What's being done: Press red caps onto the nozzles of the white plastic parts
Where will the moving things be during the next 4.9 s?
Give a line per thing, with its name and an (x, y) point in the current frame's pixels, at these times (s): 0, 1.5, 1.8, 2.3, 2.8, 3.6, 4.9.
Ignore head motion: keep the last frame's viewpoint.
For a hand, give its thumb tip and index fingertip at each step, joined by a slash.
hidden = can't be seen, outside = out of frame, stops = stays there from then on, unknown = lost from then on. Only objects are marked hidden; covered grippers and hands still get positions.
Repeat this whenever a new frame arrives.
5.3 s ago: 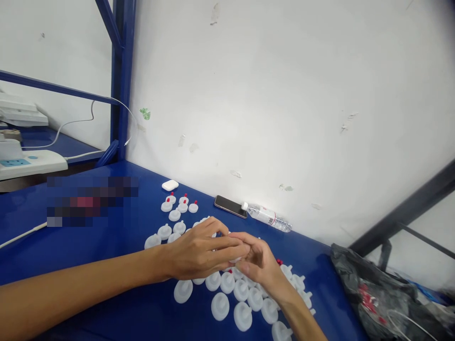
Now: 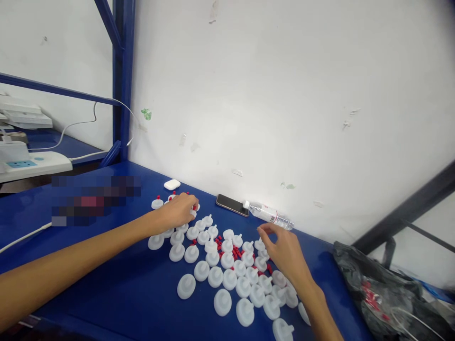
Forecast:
white plastic nozzle part: (200, 225) (228, 225) (228, 226) (228, 229) (228, 231) (233, 239) (219, 218)
small red cap: hidden hidden hidden hidden (274, 245) (245, 238) hidden
left hand: (196, 214)/(193, 209) (228, 231)/(236, 219) (226, 232)/(236, 220) (225, 234)/(234, 224) (226, 237)/(234, 228) (227, 242)/(237, 234) (220, 219)/(229, 212)
right hand: (263, 227)/(259, 228) (276, 251)/(274, 252) (271, 252)/(269, 255) (274, 246)/(270, 246) (275, 243)/(273, 247) (242, 240)/(243, 239) (251, 229)/(244, 219)

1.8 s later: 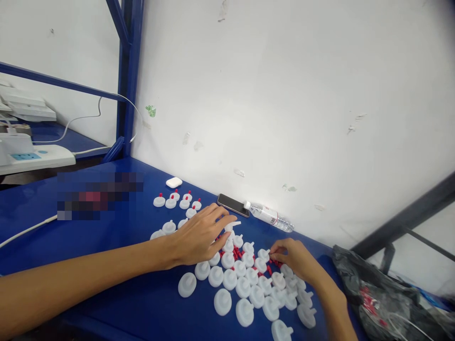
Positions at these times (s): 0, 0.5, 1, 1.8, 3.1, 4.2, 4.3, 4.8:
white plastic nozzle part: (230, 226) (230, 229) (230, 231) (236, 239) (222, 218) hidden hidden hidden
small red cap: hidden hidden (275, 247) (247, 239) hidden hidden hidden hidden
left hand: (229, 233)/(238, 221) (227, 234)/(237, 224) (228, 237)/(236, 228) (230, 242)/(240, 234) (222, 219)/(232, 212) (211, 214)/(211, 212) (214, 221)/(218, 215) (218, 220)/(218, 220)
right hand: (271, 254)/(269, 257) (274, 248)/(270, 247) (276, 245)/(273, 249) (245, 241)/(245, 240) (255, 230)/(247, 220) (278, 231)/(274, 230) (279, 239)/(276, 241) (280, 260)/(273, 262)

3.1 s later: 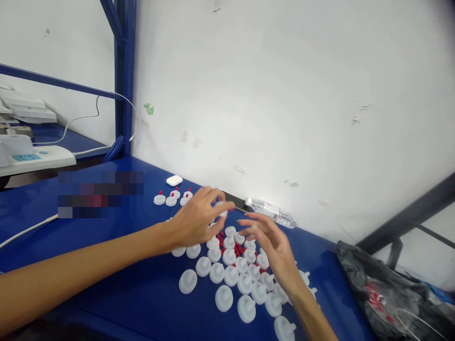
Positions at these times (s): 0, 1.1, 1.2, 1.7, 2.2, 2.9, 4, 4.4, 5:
white plastic nozzle part: (222, 214) hidden hidden hidden (178, 209) stops
white plastic nozzle part: hidden (209, 217) (209, 217) (210, 214) (219, 208) (232, 232) (240, 258) (237, 246) (201, 190)
small red cap: hidden hidden hidden (274, 255) (272, 228) hidden hidden (246, 259) (207, 183)
left hand: (222, 215)/(232, 209) (211, 211)/(212, 209) (215, 218)/(218, 212) (218, 216)/(218, 217) (222, 212)/(233, 203) (230, 240)/(249, 237) (235, 256)/(253, 268) (232, 250)/(247, 253) (205, 193)/(211, 186)
right hand: (255, 227)/(248, 216) (280, 227)/(276, 226) (282, 235)/(278, 237) (282, 256)/(275, 258) (275, 229)/(272, 230) (244, 239)/(245, 238) (231, 286)/(225, 266) (243, 270)/(229, 236) (274, 214)/(266, 214)

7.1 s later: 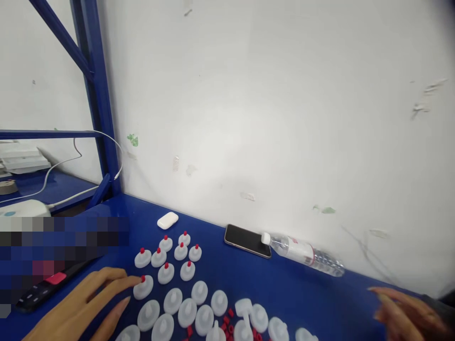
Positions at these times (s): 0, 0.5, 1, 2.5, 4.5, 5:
white plastic nozzle part: (128, 334) (126, 332) (123, 330) outside outside outside

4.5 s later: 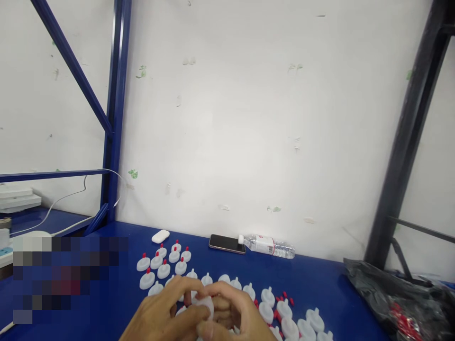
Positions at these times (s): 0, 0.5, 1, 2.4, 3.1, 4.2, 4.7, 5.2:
white plastic nozzle part: (203, 307) (124, 326) hidden hidden hidden (129, 320) stops
white plastic nozzle part: (165, 324) (165, 324) (165, 324) (169, 316) (181, 307) (213, 336) (197, 311) (154, 330)
small red cap: hidden hidden hidden hidden (213, 300) outside (204, 312) (163, 315)
left hand: (200, 313)/(206, 313) (120, 315)/(132, 317) (151, 328)/(167, 303) (162, 326)/(180, 300) (175, 319)/(190, 291) (206, 328)/(218, 317) (189, 315)/(207, 294) (141, 331)/(165, 324)

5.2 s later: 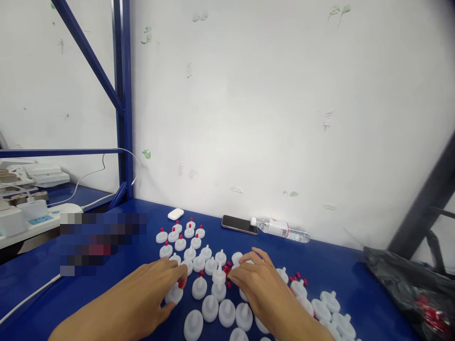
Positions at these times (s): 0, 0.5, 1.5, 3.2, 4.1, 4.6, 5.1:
white plastic nozzle part: (175, 260) (175, 260) (182, 253) (228, 305) (172, 267) hidden hidden
small red cap: hidden hidden (227, 262) (231, 323) hidden hidden hidden
left hand: (162, 294)/(184, 290) (170, 254)/(178, 247) (178, 255)/(188, 248) (219, 300)/(236, 295) (169, 262)/(181, 255) (183, 270)/(190, 270) (174, 272)/(192, 267)
right hand: (237, 277)/(231, 293) (233, 290)/(228, 300) (243, 268)/(226, 264) (222, 329)/(217, 291) (240, 274)/(232, 281) (233, 293)/(231, 293) (235, 282)/(231, 291)

